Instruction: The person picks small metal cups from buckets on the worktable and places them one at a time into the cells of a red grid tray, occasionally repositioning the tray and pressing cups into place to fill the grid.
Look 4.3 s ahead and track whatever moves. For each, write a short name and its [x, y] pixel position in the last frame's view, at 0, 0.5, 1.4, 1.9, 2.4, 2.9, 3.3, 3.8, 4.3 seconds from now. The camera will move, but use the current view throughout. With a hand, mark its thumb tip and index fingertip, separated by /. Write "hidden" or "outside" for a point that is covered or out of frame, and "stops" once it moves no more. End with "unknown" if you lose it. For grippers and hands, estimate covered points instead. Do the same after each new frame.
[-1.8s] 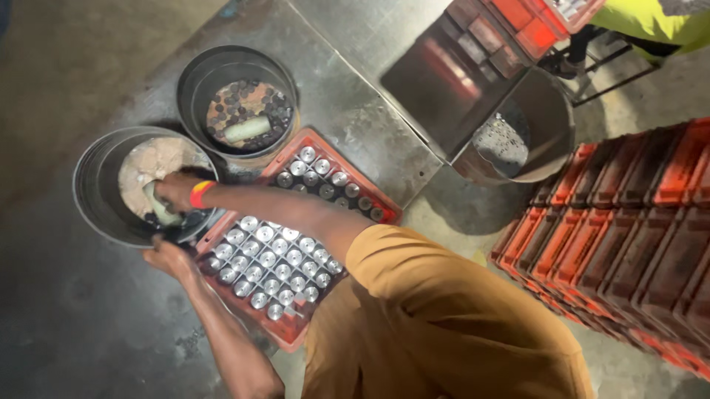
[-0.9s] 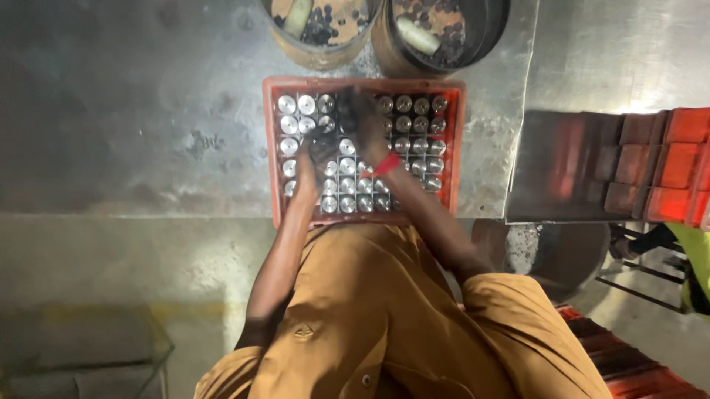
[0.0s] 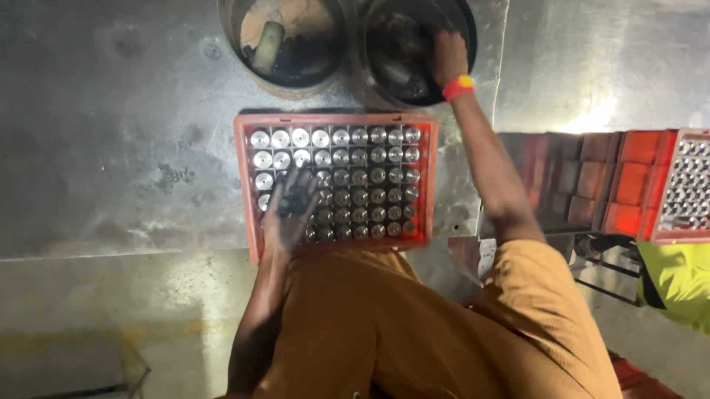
pale green cylinder: [383, 74] [383, 74] [383, 74] [387, 66] [404, 27] [415, 38] stops
handful of small dark metal cups: [294, 201] [289, 183] [277, 196] [266, 200] [263, 199] [312, 195] [283, 220] [247, 227] [269, 221]
left hand: [276, 185]/[296, 171] [273, 169]/[288, 160] [262, 181]/[277, 168] [245, 185]/[260, 171] [245, 183]/[258, 170] [302, 192]/[312, 182] [280, 209]/[291, 201] [244, 222]/[250, 209] [262, 204]/[270, 198]
right hand: [427, 36]/[427, 33] [416, 23]/[414, 21] outside [381, 70]/[387, 44] [400, 33]/[409, 8] [329, 181]/[324, 170] [299, 202]/[297, 195] [256, 143]/[250, 137] [275, 201]/[278, 200]

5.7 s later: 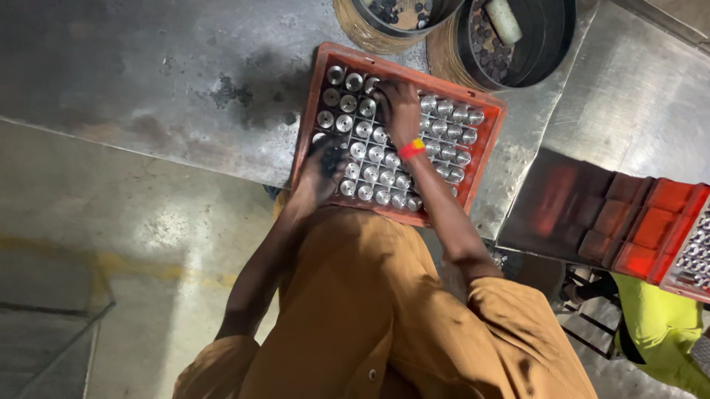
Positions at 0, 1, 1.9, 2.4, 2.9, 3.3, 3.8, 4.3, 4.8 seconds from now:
handful of small dark metal cups: [332, 158] [346, 155] [356, 163] [375, 155] [361, 165] [390, 158] [377, 167] [399, 167] [384, 168]
left hand: [330, 143]/[342, 141] [344, 138]/[349, 140] [358, 144]/[358, 147] [379, 149]/[382, 147] [364, 144]/[364, 152] [394, 157]/[394, 145] [374, 150]/[382, 154] [410, 162]/[409, 144] [388, 151]/[389, 157]
right hand: [378, 96]/[380, 87] [397, 104]/[396, 92] [416, 106]/[415, 97] [388, 152]/[390, 138] [437, 112]/[434, 100] [411, 151]/[407, 145] [455, 122]/[456, 114] [424, 157]/[420, 151] [469, 125]/[469, 116]

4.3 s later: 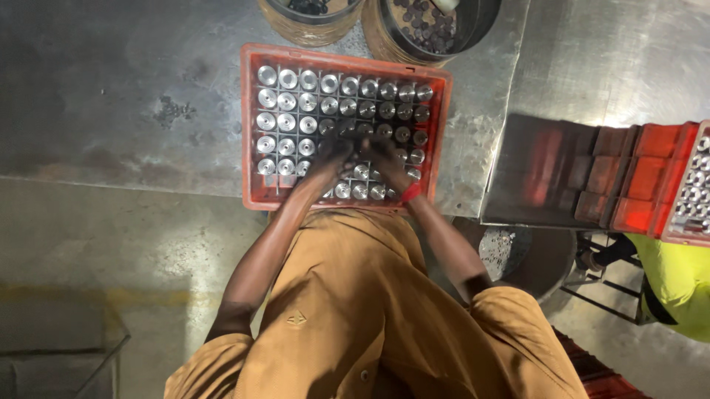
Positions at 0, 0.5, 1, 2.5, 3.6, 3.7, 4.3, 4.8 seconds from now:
red grid tray: [343, 132] [343, 132] [343, 132] [343, 132] [343, 132] [343, 132] [343, 132] [335, 118]
handful of small dark metal cups: [342, 152] [330, 156] [346, 152] [243, 169] [245, 161] [254, 154] [264, 158] hidden
left hand: [349, 145]/[349, 127] [331, 138]/[334, 144] [349, 146]/[351, 140] [225, 147]/[242, 154] [241, 139]/[252, 152] [254, 140]/[253, 139] [271, 148]/[275, 142] [272, 139]/[276, 136]
right hand: [365, 137]/[361, 133] [406, 97]/[404, 88] [376, 148]/[375, 137] [267, 97]/[257, 89] [283, 106]/[277, 90] [282, 125]/[288, 121] [310, 101]/[297, 94] outside

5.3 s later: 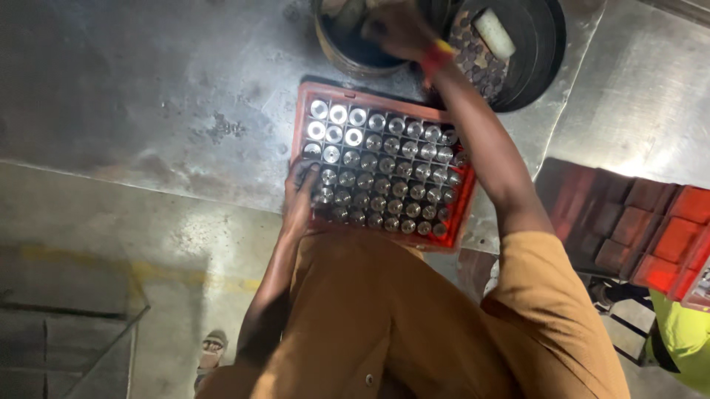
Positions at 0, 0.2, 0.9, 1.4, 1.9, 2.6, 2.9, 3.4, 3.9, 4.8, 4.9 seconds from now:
red grid tray: [383, 166] [381, 167] [377, 182] [384, 167] stops
handful of small dark metal cups: hidden hidden hidden [321, 195] [289, 208] [300, 198] [297, 202] [297, 201] [293, 203] [288, 219] [293, 222]
left hand: [315, 170]/[318, 165] [309, 166]/[312, 163] [290, 192]/[293, 185] [308, 181]/[326, 173] [279, 188]/[291, 190] [299, 190]/[304, 186] [297, 188]/[299, 182] [302, 187]/[305, 185] [290, 187]/[295, 186] [288, 209]/[290, 198] [296, 214]/[298, 198]
right hand: [377, 23]/[379, 20] [374, 45]/[375, 41] unknown

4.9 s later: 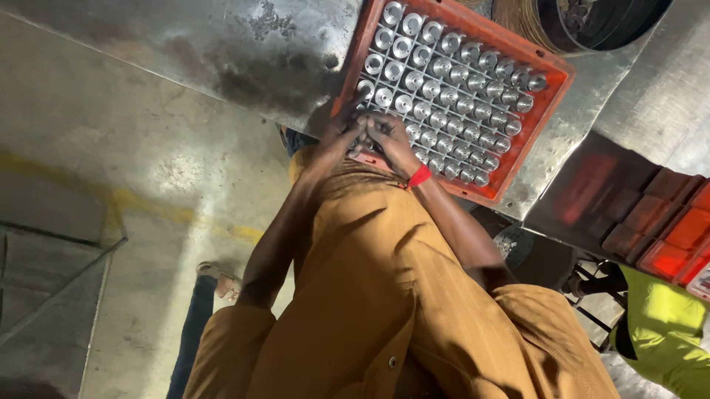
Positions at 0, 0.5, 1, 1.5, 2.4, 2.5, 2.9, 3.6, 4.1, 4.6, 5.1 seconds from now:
handful of small dark metal cups: [353, 133] [327, 130] [353, 129] [350, 132] [351, 127] [358, 125] [363, 127] [374, 137] [368, 172] [391, 140] [369, 124]
left hand: [360, 123]/[361, 107] [323, 108]/[331, 109] [355, 114]/[364, 113] [356, 112]/[362, 116] [354, 109]/[360, 109] [366, 114]/[365, 102] [359, 109]/[365, 113] [380, 120]/[384, 121] [359, 155]/[370, 151] [406, 115]/[403, 105] [368, 103]/[375, 110]
right hand: [365, 123]/[359, 115] [360, 109]/[357, 102] [386, 111]/[386, 103] [384, 113]/[389, 95] [377, 116]/[381, 107] [384, 120]/[387, 106] [399, 130]/[404, 123] [404, 138]/[408, 126] [388, 156]/[398, 146] [401, 145]/[399, 139] [418, 107]/[421, 99]

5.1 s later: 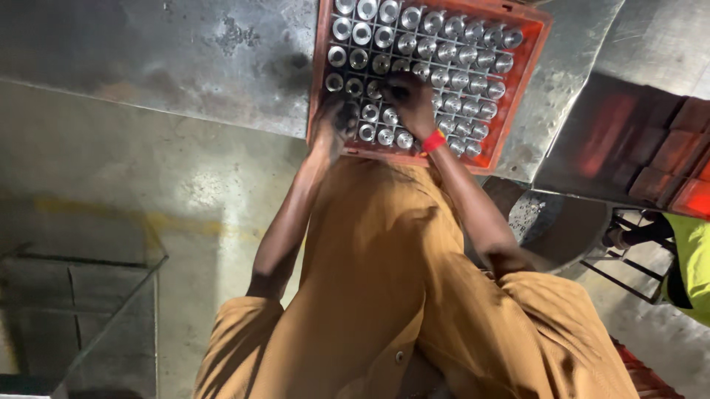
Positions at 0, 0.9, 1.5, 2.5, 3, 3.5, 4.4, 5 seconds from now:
handful of small dark metal cups: [342, 116] [352, 111] [367, 97] [357, 96] hidden hidden hidden hidden
handful of small dark metal cups: hidden hidden hidden hidden hidden hidden outside [357, 108]
left hand: [336, 96]/[345, 101] [352, 95]/[355, 83] [369, 81]/[372, 80] [360, 77]/[363, 72] outside outside outside [351, 86]/[359, 94]
right hand: [386, 90]/[388, 81] [393, 71]/[384, 58] [413, 62]/[413, 50] [410, 76]/[407, 67] [438, 67]/[444, 48] [482, 88]/[486, 71] [463, 90]/[469, 76] [405, 100]/[406, 90]

